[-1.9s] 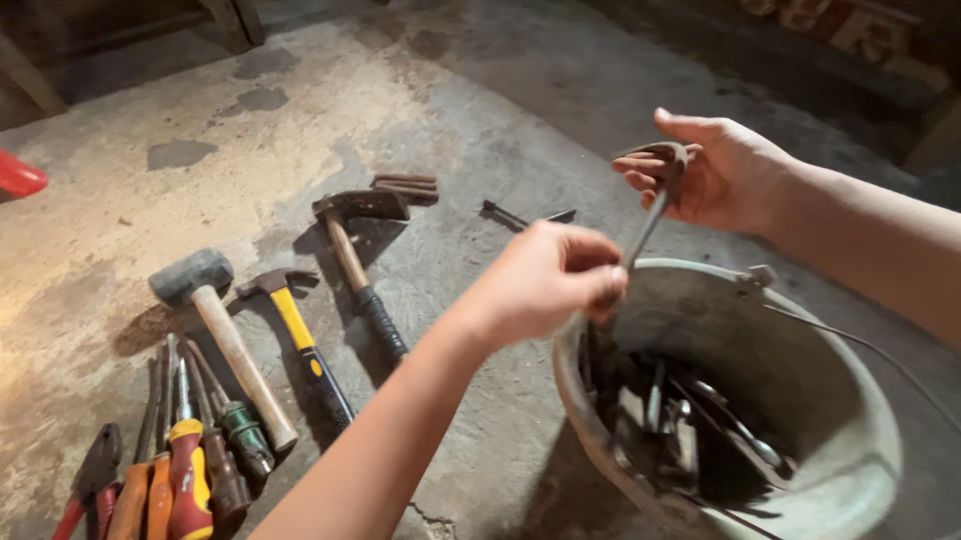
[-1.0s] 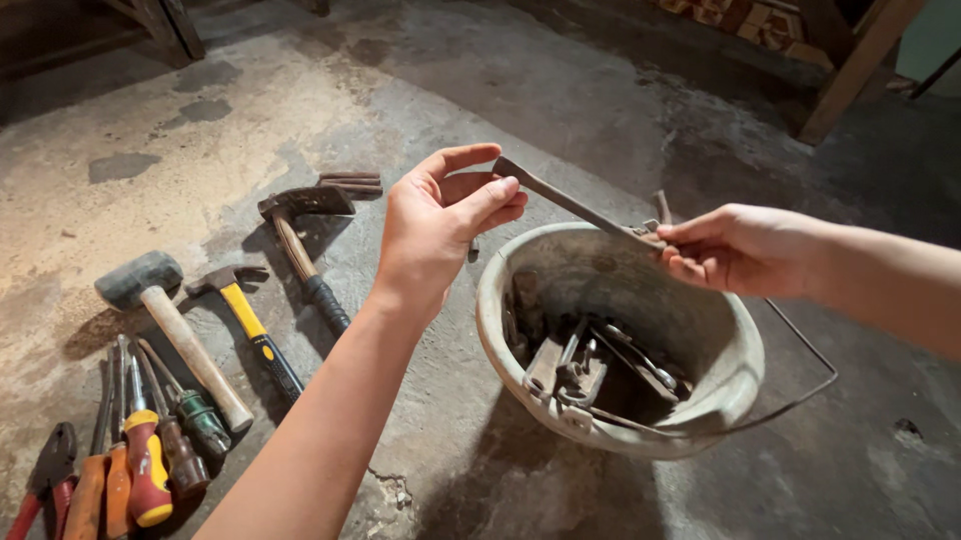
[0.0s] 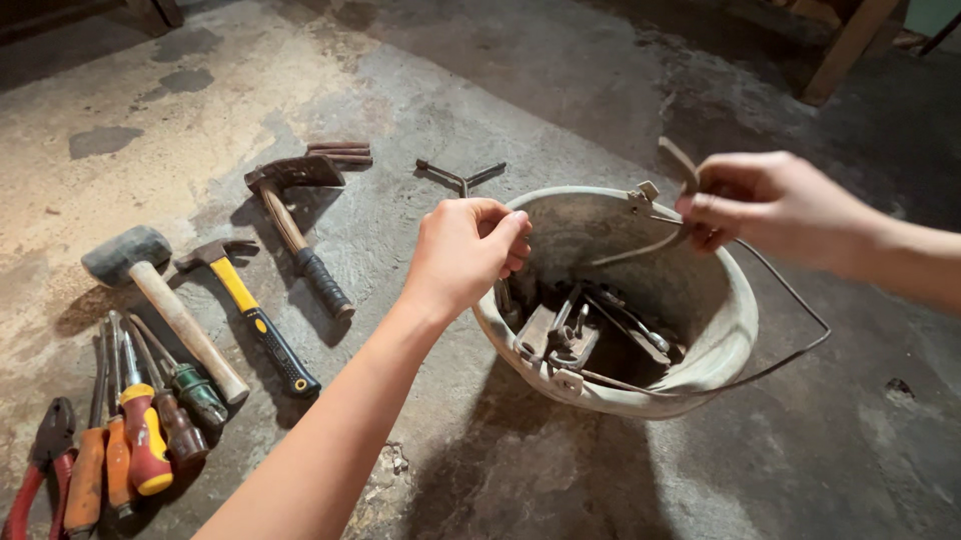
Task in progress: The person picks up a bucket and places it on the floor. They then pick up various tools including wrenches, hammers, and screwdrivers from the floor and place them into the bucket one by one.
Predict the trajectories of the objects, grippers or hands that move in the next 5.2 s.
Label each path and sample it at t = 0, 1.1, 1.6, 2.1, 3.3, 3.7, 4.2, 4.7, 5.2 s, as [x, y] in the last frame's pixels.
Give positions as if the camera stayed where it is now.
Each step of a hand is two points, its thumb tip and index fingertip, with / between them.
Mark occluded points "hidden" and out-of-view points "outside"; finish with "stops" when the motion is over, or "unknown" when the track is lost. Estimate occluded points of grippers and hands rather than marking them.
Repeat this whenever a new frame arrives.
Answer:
curved metal pry bar: [668, 243] [673, 361] stops
Y-shaped socket wrench: [464, 183] [464, 183] [464, 183] [461, 175] [572, 138] [614, 186] [617, 290] [584, 292] [477, 310]
gray bucket with wire handle: [616, 303] [616, 303] [622, 302] [612, 283] [611, 297] stops
left hand: [521, 215]/[527, 228] [452, 239]/[451, 265] [477, 237]/[465, 234] [474, 212]/[460, 212] [526, 217]/[533, 200] [561, 270]/[565, 246] [575, 300]/[579, 302] [538, 302]/[538, 291] [485, 264]/[451, 232]
right hand: [683, 209]/[682, 221] [587, 222]/[580, 206] [541, 211]/[553, 198] [533, 210]/[540, 186] [642, 134]/[629, 149] [687, 178]/[665, 197] [671, 262]/[668, 282] [651, 287]/[631, 284] [681, 210]/[666, 207]

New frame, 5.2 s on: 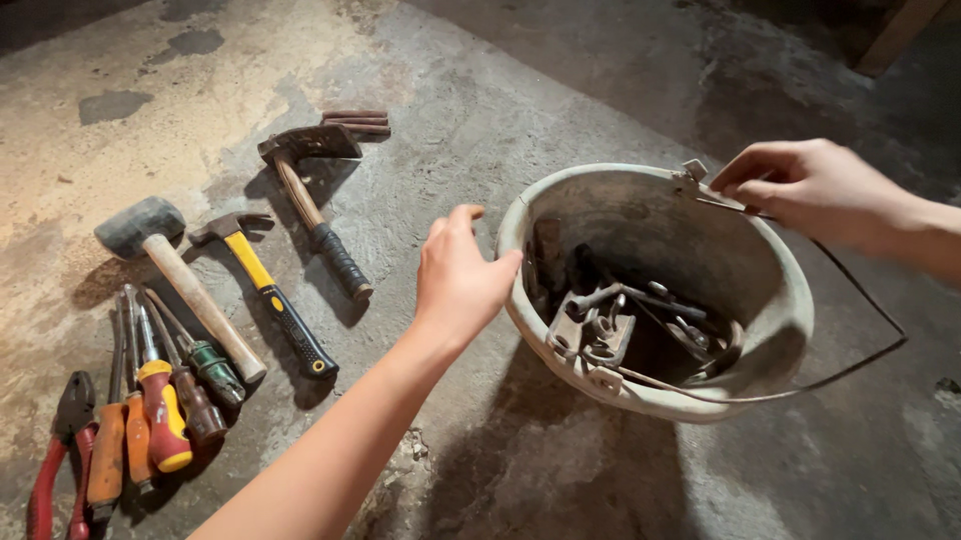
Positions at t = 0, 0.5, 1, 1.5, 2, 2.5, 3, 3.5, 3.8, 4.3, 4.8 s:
gray bucket with wire handle: [655, 293] [662, 297] [607, 290] [523, 303] stops
L-shaped gray fitting: [538, 206] [538, 206] [538, 206] [538, 206] [538, 206] [538, 206] [538, 206] [544, 210] [552, 168] [514, 120] [520, 120]
left hand: [515, 247]/[479, 212] [535, 278]/[539, 287] [470, 264]/[464, 284] [394, 254]/[391, 270] [386, 259]/[361, 277] [455, 197]/[423, 164] [522, 146]/[516, 156] [514, 142]/[501, 149] [495, 84]/[499, 114] [498, 74]/[558, 76] [501, 73]/[566, 80]
right hand: [733, 191]/[715, 188] [737, 247]/[747, 239] [692, 233]/[702, 245] [620, 263]/[627, 290] [619, 258]/[638, 282] [646, 249]/[661, 272] [608, 222]/[605, 217] [580, 218]/[571, 199] [571, 177]/[571, 172] [597, 100]/[601, 88] [610, 253]/[597, 233]

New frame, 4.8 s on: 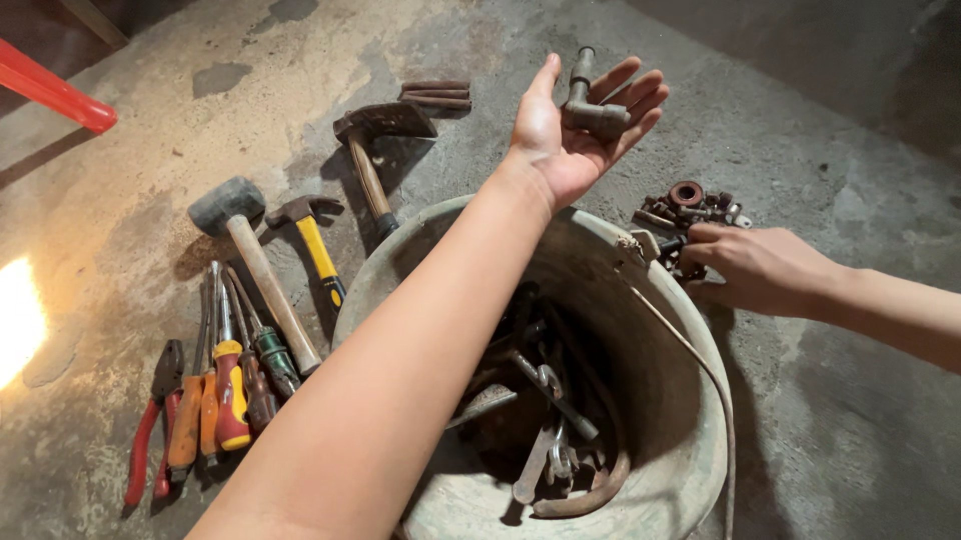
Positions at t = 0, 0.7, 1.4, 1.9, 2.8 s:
notched metal ring: [686, 264] [646, 74] [618, 80] [619, 81] [626, 74]
small dark metal piece: [670, 246] [670, 246] [664, 246] [667, 245] [610, 94]
left hand: [549, 58]/[638, 63] [583, 63]/[646, 82] [579, 47]/[637, 70] [574, 45]/[634, 69] [552, 39]/[644, 67]
right hand: [691, 293]/[679, 260] [660, 102]/[675, 77] [668, 268]/[646, 226] [670, 253]/[673, 240] [634, 262]/[619, 252]

